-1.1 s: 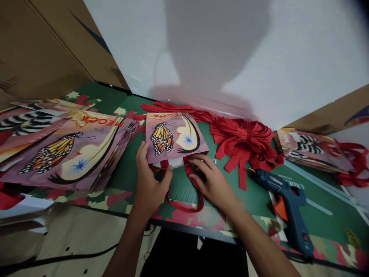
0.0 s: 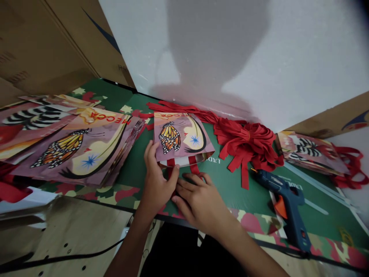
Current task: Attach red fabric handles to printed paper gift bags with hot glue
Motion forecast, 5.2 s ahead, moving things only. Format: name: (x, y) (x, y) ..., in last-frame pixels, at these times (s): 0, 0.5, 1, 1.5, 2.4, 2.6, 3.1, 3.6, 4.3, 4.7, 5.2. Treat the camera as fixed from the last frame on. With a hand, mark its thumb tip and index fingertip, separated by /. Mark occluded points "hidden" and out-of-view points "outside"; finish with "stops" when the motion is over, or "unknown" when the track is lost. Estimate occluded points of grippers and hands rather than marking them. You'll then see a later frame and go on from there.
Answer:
blue hot glue gun: (288, 199) (288, 199) (285, 195) (318, 220) (237, 201) (223, 185) (212, 179) (208, 176) (211, 176) (217, 175) (223, 177)
red fabric handle: (195, 170) (195, 170) (188, 211) stops
right hand: (171, 199)/(170, 190) (171, 199)/(170, 194) (284, 202)/(291, 210) (304, 219)/(302, 217) (228, 236)/(218, 207) (212, 210)/(206, 191) (204, 193)/(198, 185) (201, 190)/(194, 184) (203, 191)/(199, 189) (208, 191)/(207, 192) (213, 196)/(217, 198)

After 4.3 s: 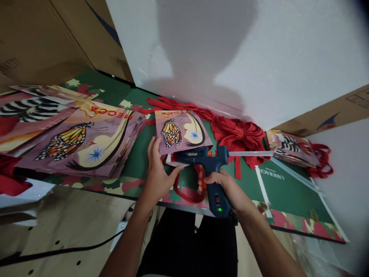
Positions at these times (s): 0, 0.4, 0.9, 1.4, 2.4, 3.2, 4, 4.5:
blue hot glue gun: (212, 166) (216, 167) (218, 167) (209, 170) (207, 171) (210, 166) (222, 167) (214, 170)
right hand: (205, 180)/(201, 178) (208, 180)/(207, 181) (213, 183)/(216, 185) (208, 185)/(220, 190) (208, 185)/(204, 176) (205, 181)/(199, 179) (216, 183)/(217, 185) (213, 187)/(225, 190)

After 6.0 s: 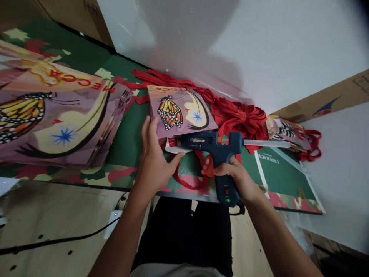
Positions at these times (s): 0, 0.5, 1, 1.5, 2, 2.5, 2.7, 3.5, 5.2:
blue hot glue gun: (221, 152) (224, 152) (222, 153) (231, 154) (227, 147) (230, 150) (233, 157) hidden (213, 152)
right hand: (213, 170)/(208, 162) (215, 170)/(210, 165) (214, 173)/(209, 168) (220, 173)/(218, 169) (223, 170)/(225, 166) (227, 174)/(227, 171) (226, 180)/(215, 170) unknown

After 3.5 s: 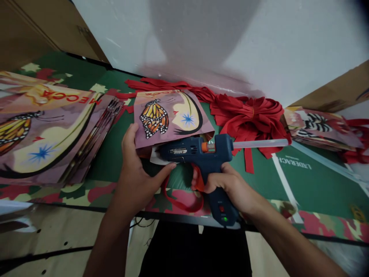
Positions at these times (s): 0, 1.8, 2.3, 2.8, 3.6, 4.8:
blue hot glue gun: hidden (202, 159) (262, 169) (294, 174) stops
red fabric handle: (183, 206) (183, 206) (183, 206) (183, 206) (171, 199) (179, 207)
left hand: (172, 162)/(139, 121) (173, 162)/(135, 123) (171, 160)/(137, 122) (171, 159)/(138, 122) (152, 151)/(140, 126) (173, 166)/(173, 149)

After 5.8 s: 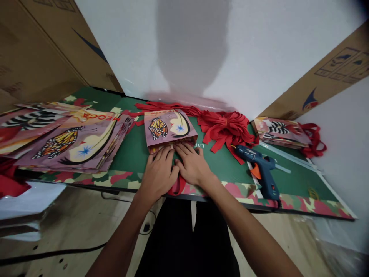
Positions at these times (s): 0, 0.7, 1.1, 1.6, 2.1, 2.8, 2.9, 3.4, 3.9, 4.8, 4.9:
printed paper gift bag: (170, 131) (169, 130) (169, 130) (172, 130) (177, 137) (169, 163) (169, 164) (163, 164) (170, 161) (182, 154) (183, 152)
red fabric handle: (177, 191) (177, 189) (177, 189) (176, 188) (195, 143) (190, 231) (191, 232) (190, 168) (169, 147) (175, 136) (176, 136)
left hand: (173, 164)/(174, 150) (173, 164)/(172, 150) (173, 163)/(169, 150) (166, 147)/(167, 136) (168, 155)/(162, 149) (174, 208)/(171, 211) (169, 210)/(168, 218) (154, 190)/(160, 177) (153, 184)/(169, 171) (166, 165)/(177, 155) (166, 165)/(179, 154)
right hand: (176, 159)/(173, 147) (175, 160)/(173, 147) (176, 159)/(180, 145) (187, 164)/(185, 158) (199, 141)/(194, 141) (195, 240)/(192, 244) (194, 241)/(191, 243) (204, 183)/(193, 200) (169, 145)/(161, 151) (179, 174)/(170, 165) (180, 173)/(172, 163)

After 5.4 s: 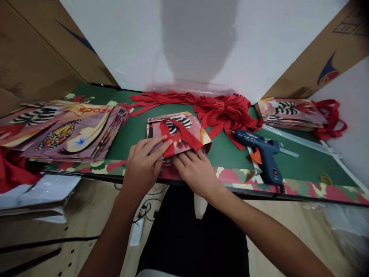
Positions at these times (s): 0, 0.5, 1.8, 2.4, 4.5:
printed paper gift bag: (178, 137) (180, 141) (182, 146) (182, 146) (202, 164)
red fabric handle: (168, 122) (169, 126) (172, 126) (173, 125) (152, 147)
left hand: (160, 153)/(173, 142) (161, 156)/(174, 145) (170, 161)/(174, 143) (166, 162)/(173, 144) (166, 156)/(166, 157)
right hand: (176, 162)/(172, 159) (182, 172)/(174, 168) (185, 194)/(176, 179) (191, 196)/(177, 182) unknown

